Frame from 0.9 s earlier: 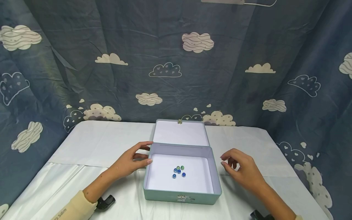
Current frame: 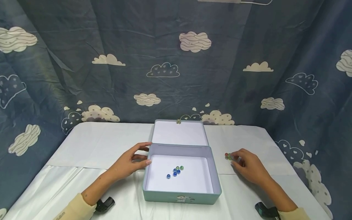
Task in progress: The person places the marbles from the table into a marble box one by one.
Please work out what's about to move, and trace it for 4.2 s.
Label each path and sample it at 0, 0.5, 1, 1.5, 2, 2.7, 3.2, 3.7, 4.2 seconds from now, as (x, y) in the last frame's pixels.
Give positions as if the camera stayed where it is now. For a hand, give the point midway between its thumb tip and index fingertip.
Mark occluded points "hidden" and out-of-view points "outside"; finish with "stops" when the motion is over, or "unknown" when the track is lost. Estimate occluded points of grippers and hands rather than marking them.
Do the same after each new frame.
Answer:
yellow glass marble: (230, 158) (232, 161) (227, 160) (218, 161) (215, 163) (182, 173) stops
right hand: (235, 159) (236, 163) (231, 159) (224, 161) (220, 163) (220, 162) (224, 159) (229, 158) (231, 159)

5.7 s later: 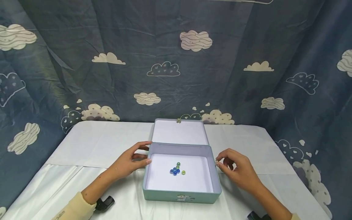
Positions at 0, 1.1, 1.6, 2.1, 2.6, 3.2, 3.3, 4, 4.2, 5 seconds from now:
brownish-grey glass marble: (217, 162) (184, 174) stops
blue glass marble: hidden hidden hidden (233, 155) (233, 155) (235, 161) (235, 161) (228, 159) (226, 159) (218, 160)
right hand: (221, 161) (218, 164) (227, 157) (236, 154) (238, 155) (239, 160) (239, 161) (234, 158) (231, 158) (223, 160)

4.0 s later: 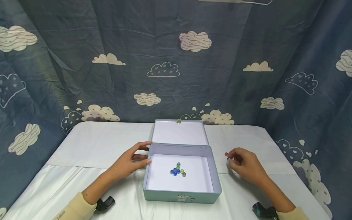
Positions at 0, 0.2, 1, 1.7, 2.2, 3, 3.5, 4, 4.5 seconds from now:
blue glass marble: (228, 159) (226, 159) (218, 160) (215, 162) (182, 167) stops
green glass marble: (230, 154) (230, 154) (230, 154) (230, 154) (230, 154) (230, 154) (230, 154) (231, 158) (232, 162)
right hand: (234, 158) (231, 158) (223, 160) (220, 162) (221, 162) (229, 155) (235, 154) (234, 157) (235, 162)

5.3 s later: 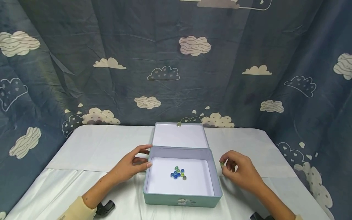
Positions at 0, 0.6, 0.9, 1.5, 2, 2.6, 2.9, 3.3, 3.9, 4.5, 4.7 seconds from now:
green glass marble: (222, 164) (217, 165) (215, 165) (187, 171) stops
red glass marble: (227, 157) (227, 157) (227, 157) (227, 157) (227, 157) (227, 157) (227, 157) (228, 166) (223, 161) (215, 163) (214, 165)
right hand: (227, 164) (222, 164) (220, 165) (220, 165) (226, 160) (231, 159) (231, 159) (231, 166) (227, 161) (221, 163) (219, 164)

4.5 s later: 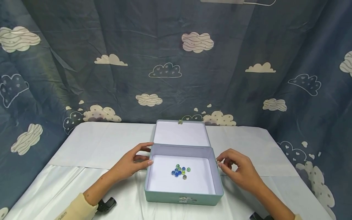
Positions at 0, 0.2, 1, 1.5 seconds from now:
red glass marble: (218, 162) (217, 164) (198, 176) (198, 176)

